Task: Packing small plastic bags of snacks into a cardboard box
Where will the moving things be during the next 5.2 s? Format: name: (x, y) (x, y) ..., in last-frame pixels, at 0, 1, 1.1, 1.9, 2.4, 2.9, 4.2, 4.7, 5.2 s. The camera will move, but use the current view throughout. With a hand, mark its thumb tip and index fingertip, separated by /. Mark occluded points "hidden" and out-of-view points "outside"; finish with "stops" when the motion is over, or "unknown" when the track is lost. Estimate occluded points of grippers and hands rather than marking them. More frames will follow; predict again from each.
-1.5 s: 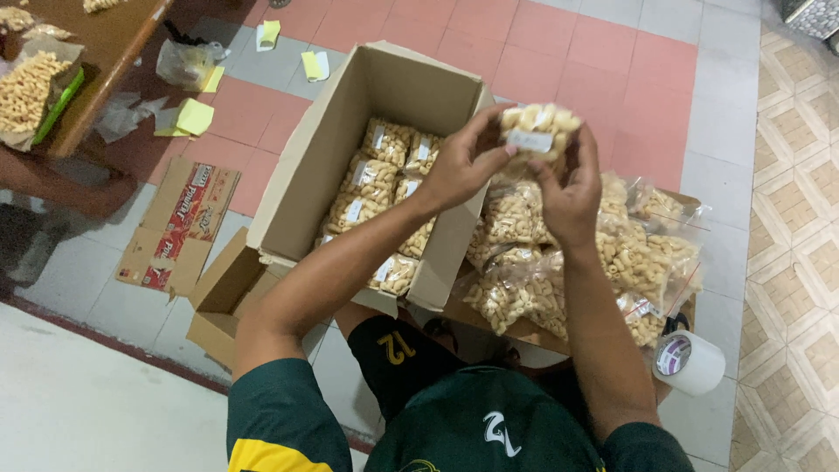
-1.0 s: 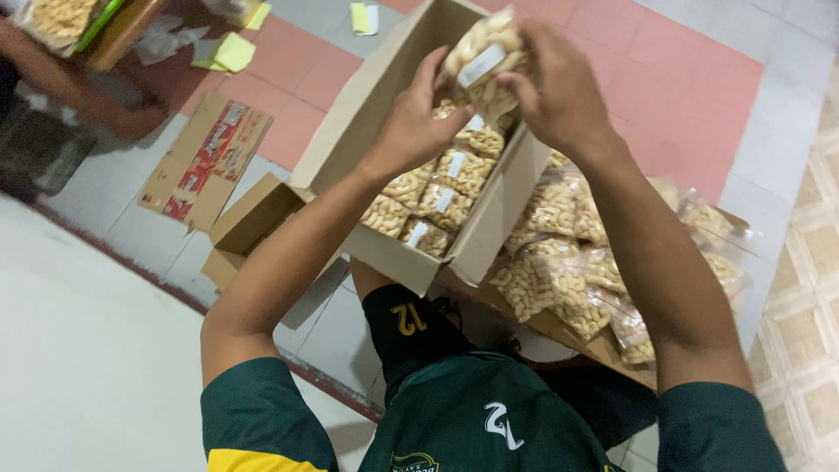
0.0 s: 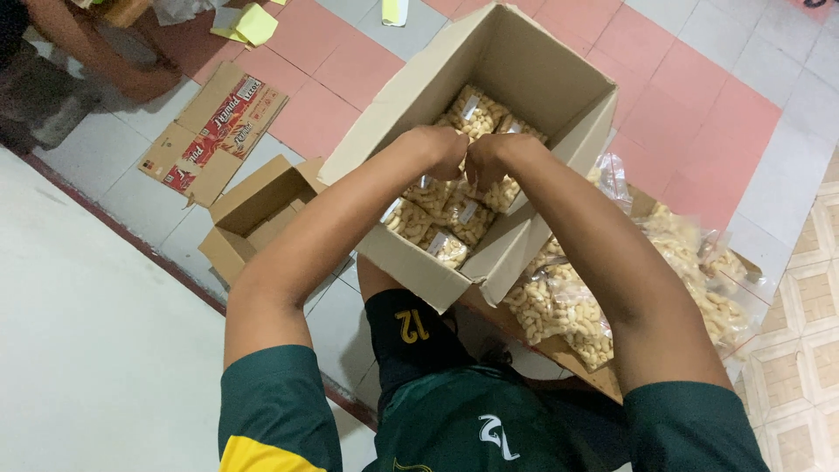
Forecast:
labeled clear snack bag: hidden (653, 298) (653, 298) (653, 298) (653, 298) (649, 282) (682, 250) (665, 244) (670, 247)
left hand: (462, 179)/(457, 153) (475, 146)/(475, 141) (483, 147)/(483, 142) (577, 249)/(579, 246) (591, 248)/(593, 243) (591, 245)/(589, 238) (694, 208)/(693, 190) (686, 200)/(697, 198) (684, 226)/(717, 201)
right hand: (482, 194)/(472, 182) (589, 92)/(588, 100) (653, 139)/(652, 143) (720, 292)/(738, 288) (665, 302)/(700, 266) (634, 273)/(661, 273) (723, 251)/(727, 248) (704, 244)/(714, 240) (703, 242)/(721, 242)

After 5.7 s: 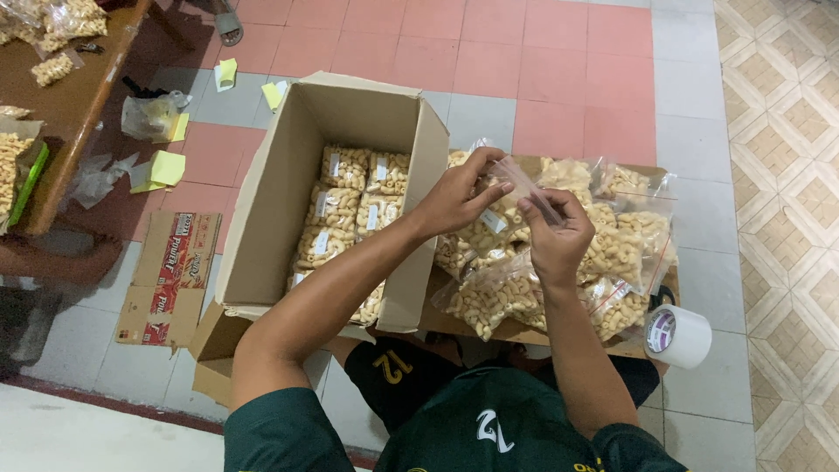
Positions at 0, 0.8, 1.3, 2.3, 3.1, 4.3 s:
labeled clear snack bag: (505, 210) (506, 204) (501, 210) (483, 198) (488, 201) (523, 184)
left hand: (508, 186)/(508, 159) (501, 180)/(500, 183) (495, 184)/(505, 195) (478, 158)/(490, 167) (481, 161)/(491, 146) (505, 201)/(503, 144)
right hand: (518, 198)/(537, 193) (486, 236)/(509, 217) (465, 228)/(491, 183) (460, 233)/(500, 170) (459, 237)/(533, 180) (505, 214)/(577, 162)

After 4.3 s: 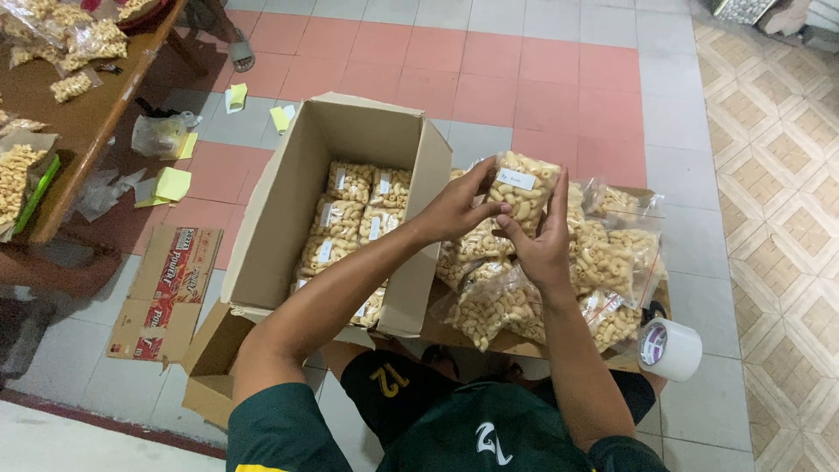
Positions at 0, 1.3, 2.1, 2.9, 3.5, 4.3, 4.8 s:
labeled clear snack bag: (520, 191) (329, 210) (369, 263) (375, 269) (362, 274) (370, 262) (373, 266)
left hand: (504, 207)/(502, 155) (302, 244)/(288, 218) stops
right hand: (503, 218)/(570, 171) (346, 231)/(327, 177) (363, 259)/(364, 239) (395, 256)/(397, 252) (380, 284)/(364, 275) (391, 281)/(382, 267) (369, 261)/(370, 255)

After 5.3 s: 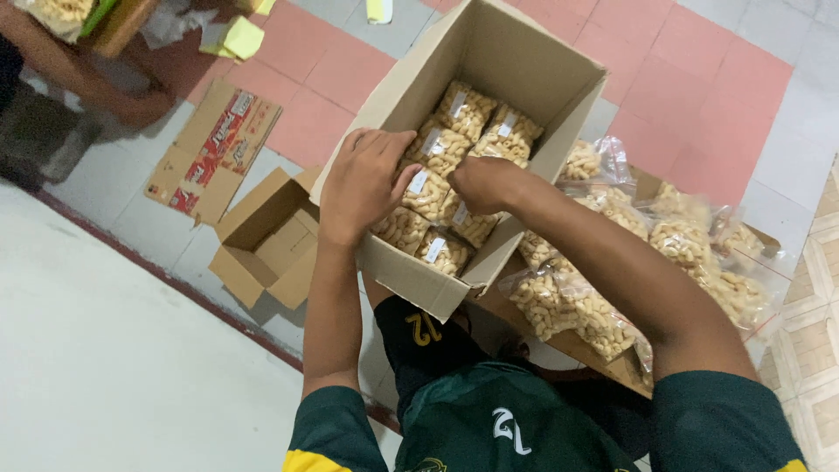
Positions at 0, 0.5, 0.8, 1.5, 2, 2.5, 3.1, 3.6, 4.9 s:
labeled clear snack bag: (543, 299) (543, 299) (543, 299) (543, 299) (543, 299) (543, 299) (598, 306) (602, 307) (590, 304)
left hand: (418, 166)/(415, 135) (414, 169)/(412, 145) (413, 169)/(409, 148) (459, 180)/(464, 171) (633, 387)/(651, 376) (623, 349)/(634, 332) (596, 327)/(598, 299) (586, 309)/(585, 309) (577, 345)/(585, 297)
right hand: (471, 199)/(471, 196) (487, 127)/(483, 123) (622, 199)/(621, 197) (693, 299)/(692, 293) (730, 366)/(732, 364) (729, 373)/(728, 368) (717, 361)/(717, 356) (668, 346)/(671, 339) (646, 346)/(646, 355)

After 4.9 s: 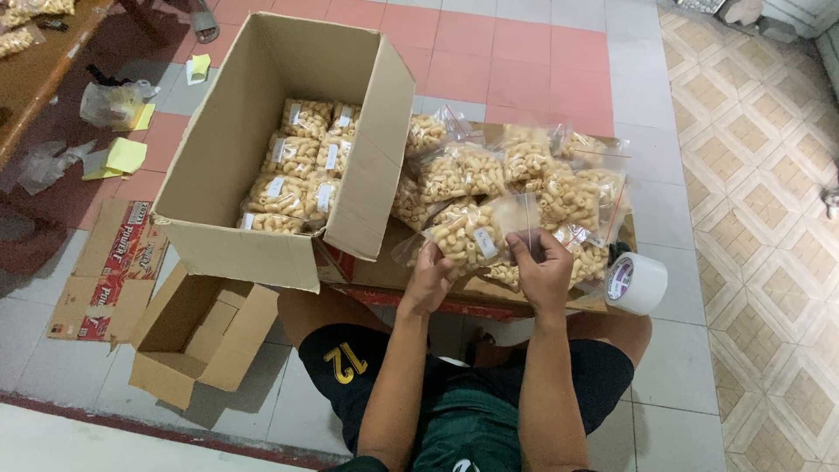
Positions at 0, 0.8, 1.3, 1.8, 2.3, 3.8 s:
left hand: (450, 260)/(457, 226) (460, 235)/(459, 228) (470, 251)/(456, 225) (463, 251)/(450, 223) (477, 263)/(457, 218) (464, 247)/(456, 223)
right hand: (508, 235)/(512, 244) (516, 238)/(521, 235) (506, 238)/(510, 241) (500, 247)/(507, 241) (498, 254)/(511, 227) (506, 233)/(495, 232)

